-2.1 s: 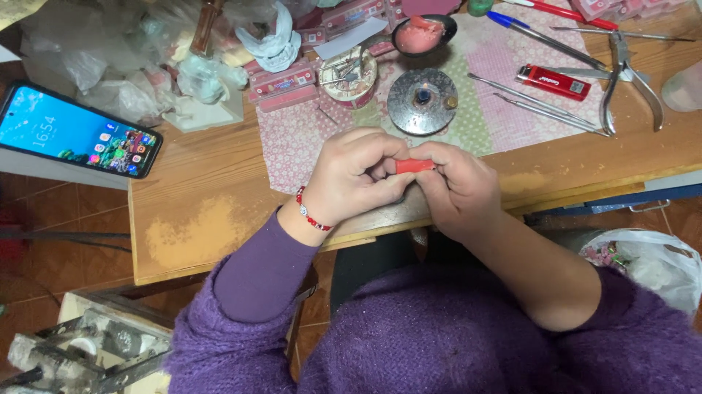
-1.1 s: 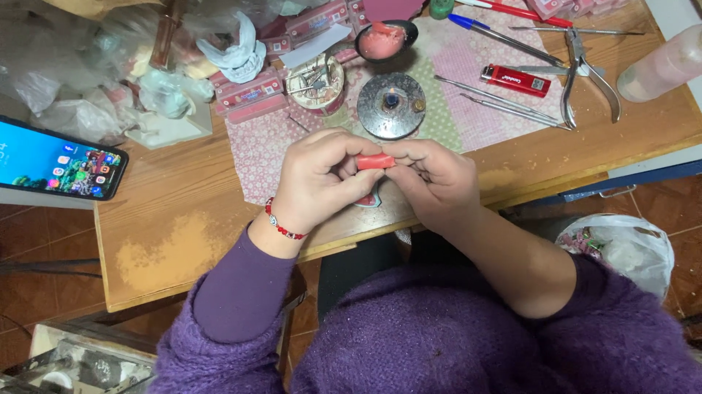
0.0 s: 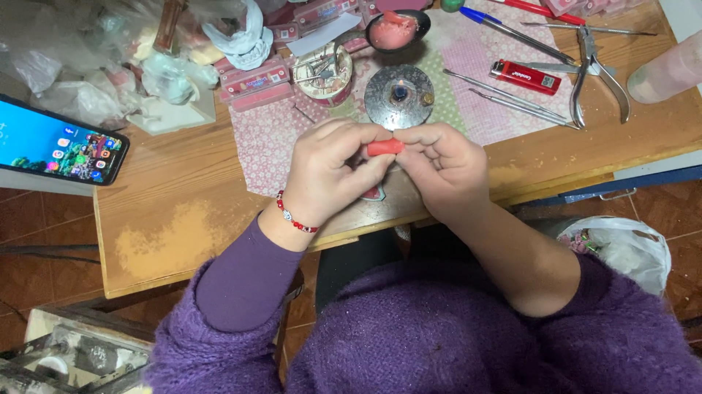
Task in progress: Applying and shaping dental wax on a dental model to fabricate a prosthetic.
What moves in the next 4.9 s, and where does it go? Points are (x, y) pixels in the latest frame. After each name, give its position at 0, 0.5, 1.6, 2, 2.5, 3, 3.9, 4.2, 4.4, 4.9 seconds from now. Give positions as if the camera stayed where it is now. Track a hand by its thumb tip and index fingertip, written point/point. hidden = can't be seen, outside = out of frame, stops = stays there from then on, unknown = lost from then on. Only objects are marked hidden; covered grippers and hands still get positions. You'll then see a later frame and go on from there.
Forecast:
red wax roll: (385, 147) (392, 144) (423, 87) (423, 87) (390, 149) (376, 163) stops
left hand: (389, 151)/(387, 138) (387, 155)/(383, 135) (354, 125)/(338, 101) (372, 203)/(349, 148) (381, 206)/(351, 139) (383, 214)/(372, 161) (386, 210)/(366, 164) (386, 207)/(367, 163) (383, 209)/(363, 158) (365, 173)/(361, 159)
right hand: (399, 154)/(396, 135) (402, 149)/(402, 131) (432, 100)/(433, 80) (431, 102)/(433, 83) (400, 156)/(399, 142) (386, 170)/(383, 157) (386, 167)/(381, 157) stops

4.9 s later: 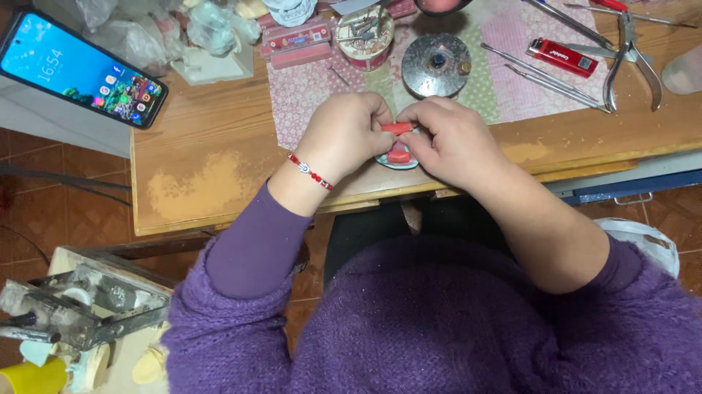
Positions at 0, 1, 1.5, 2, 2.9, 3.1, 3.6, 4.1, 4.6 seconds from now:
red wax roll: (397, 128) (396, 129) (393, 137) (364, 157) (259, 151) (264, 149) (290, 115) (311, 102) (312, 105)
light blue dental model with pink wax base: (398, 153) (398, 153) (392, 154) (378, 169) (274, 150) (279, 149) (310, 118) (333, 114) (332, 120)
translucent alcohol torch bottle: (683, 72) (683, 72) (683, 72) (683, 72) (683, 72) (683, 72) (696, 62) (416, 145) (393, 150)
left hand: (386, 142)/(384, 129) (386, 137)/(379, 139) (359, 173)/(376, 123) (386, 207)/(378, 141) (306, 169)/(253, 130) (302, 176)/(261, 129) (333, 156)/(294, 78) (334, 148)/(324, 90) (322, 151)/(329, 92)
right hand: (407, 138)/(402, 123) (405, 135)/(401, 126) (431, 149)/(423, 111) (414, 182)/(419, 147) (484, 178)/(538, 116) (665, 177)/outside (662, 72)/outside (388, 182)/(418, 117) (363, 183)/(400, 124)

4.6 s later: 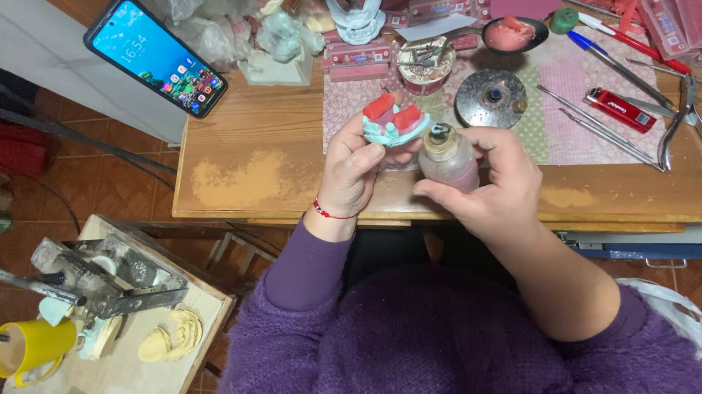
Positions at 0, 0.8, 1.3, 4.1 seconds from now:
red wax roll: (378, 106) (380, 110) (379, 109) (358, 122)
light blue dental model with pink wax base: (395, 123) (396, 128) (392, 127) (380, 120)
left hand: (382, 150)/(393, 97) (378, 153)/(400, 100) (376, 146)/(399, 101) (401, 157)/(362, 97)
right hand: (415, 187)/(464, 135) (426, 178)/(472, 132) (421, 185)/(467, 136) outside

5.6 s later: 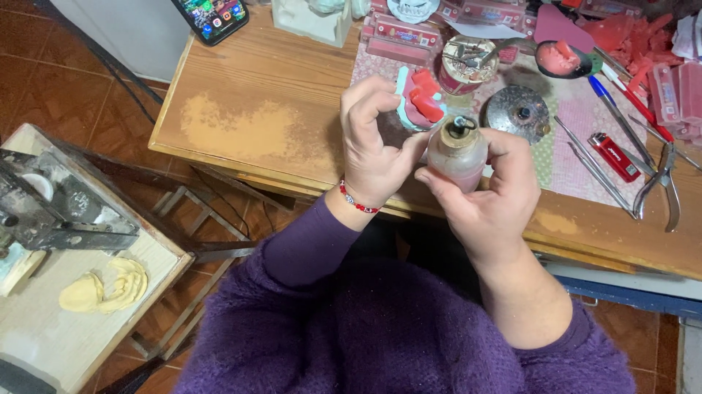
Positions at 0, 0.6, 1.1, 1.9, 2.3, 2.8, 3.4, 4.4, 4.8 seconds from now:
red wax roll: (426, 83) (424, 83) (424, 92) (429, 93) (431, 101) (440, 129) (429, 126) (434, 109) (433, 104)
light blue dental model with pink wax base: (419, 100) (416, 102) (418, 106) (424, 109) (414, 117) (424, 130) (417, 126) stops
translucent alcohol torch bottle: (457, 154) (453, 163) (463, 159) (484, 147) (511, 144) (467, 168) (487, 160) (481, 156) (483, 155)
left hand: (433, 128)/(392, 98) (431, 128)/(382, 100) (434, 129)/(385, 94) (436, 137)/(395, 86) (403, 129)/(424, 82) (401, 138)/(447, 101) (391, 132)/(436, 94) (393, 121)/(433, 92) (391, 107)/(425, 82)
right hand: (424, 171)/(473, 138) (422, 177)/(469, 149) (429, 177)/(480, 142) (444, 172)/(499, 132) (470, 171)/(521, 134) (440, 200)/(474, 152) (454, 190)/(494, 144) (446, 175)/(495, 137) (451, 172)/(499, 136)

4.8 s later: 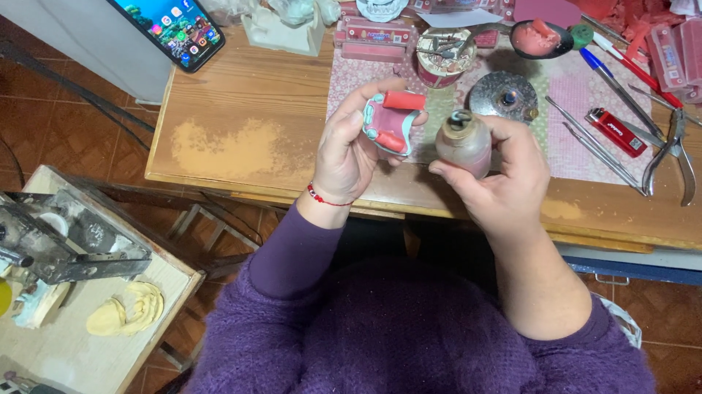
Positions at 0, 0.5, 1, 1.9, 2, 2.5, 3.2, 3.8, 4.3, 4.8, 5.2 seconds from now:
red wax roll: (404, 100) (405, 91) (392, 73) (125, 116) (94, 141) (8, 198) (110, 149) (194, 122) hidden hidden hidden
light blue dental model with pink wax base: (389, 124) (394, 116) (388, 97) (140, 136) (111, 159) (34, 216) (121, 170) (187, 143) (243, 121) (237, 110) (234, 114)
translucent alcohol torch bottle: (463, 144) (443, 163) (538, 156) hidden hidden hidden hidden hidden hidden hidden hidden
left hand: (360, 109)/(394, 77) (363, 106)/(387, 78) (365, 96)/(376, 58) (153, 161)/(129, 129) (126, 183)/(104, 153) (48, 242)/(17, 212) (127, 198)/(91, 152) (199, 166)/(166, 111) (230, 128)/(258, 100) (217, 136)/(229, 118) (221, 144)/(233, 127)
right hand: (432, 165)/(476, 123) (414, 188)/(452, 143) (503, 174)/(557, 138) (562, 164)/(568, 149) (452, 182)/(456, 136) (201, 147)/(229, 68) (278, 173)/(283, 150) (321, 88)/(318, 85) (313, 95)/(305, 83) (286, 113)/(253, 100) (283, 111)/(244, 99)

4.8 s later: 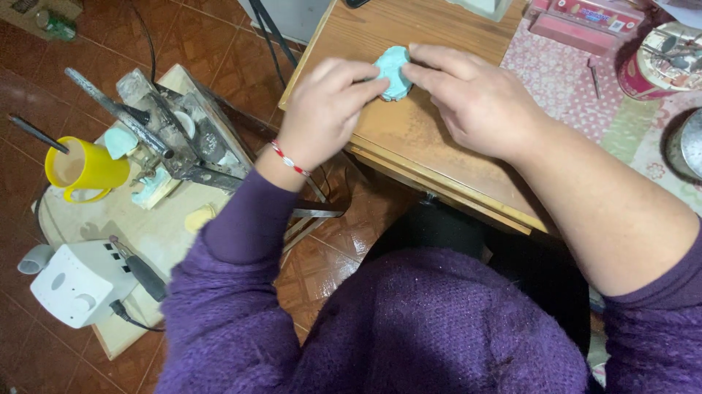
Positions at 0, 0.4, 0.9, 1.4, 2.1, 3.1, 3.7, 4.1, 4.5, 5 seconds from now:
light blue dental model with pink wax base: (393, 72) (387, 76) (387, 76) (388, 77) (391, 77) (379, 78) (379, 79) (381, 87) (384, 96) (373, 87)
left hand: (366, 92)/(385, 78) (363, 101)/(383, 88) (360, 101)/(381, 89) (364, 101)/(386, 83) (362, 101)/(387, 84) (350, 100)/(374, 90) (345, 102)/(373, 91) (358, 110)/(406, 67) (367, 87)/(391, 82) (367, 115)/(381, 39)
right hand: (436, 89)/(411, 66) (432, 86)/(402, 63) (440, 88)/(402, 65) (425, 76)/(394, 57) (426, 78)/(397, 57) (426, 81)/(397, 77) (428, 88)/(394, 79) (464, 46)/(438, 10) (458, 50)/(437, 16) (454, 46)/(440, 17)

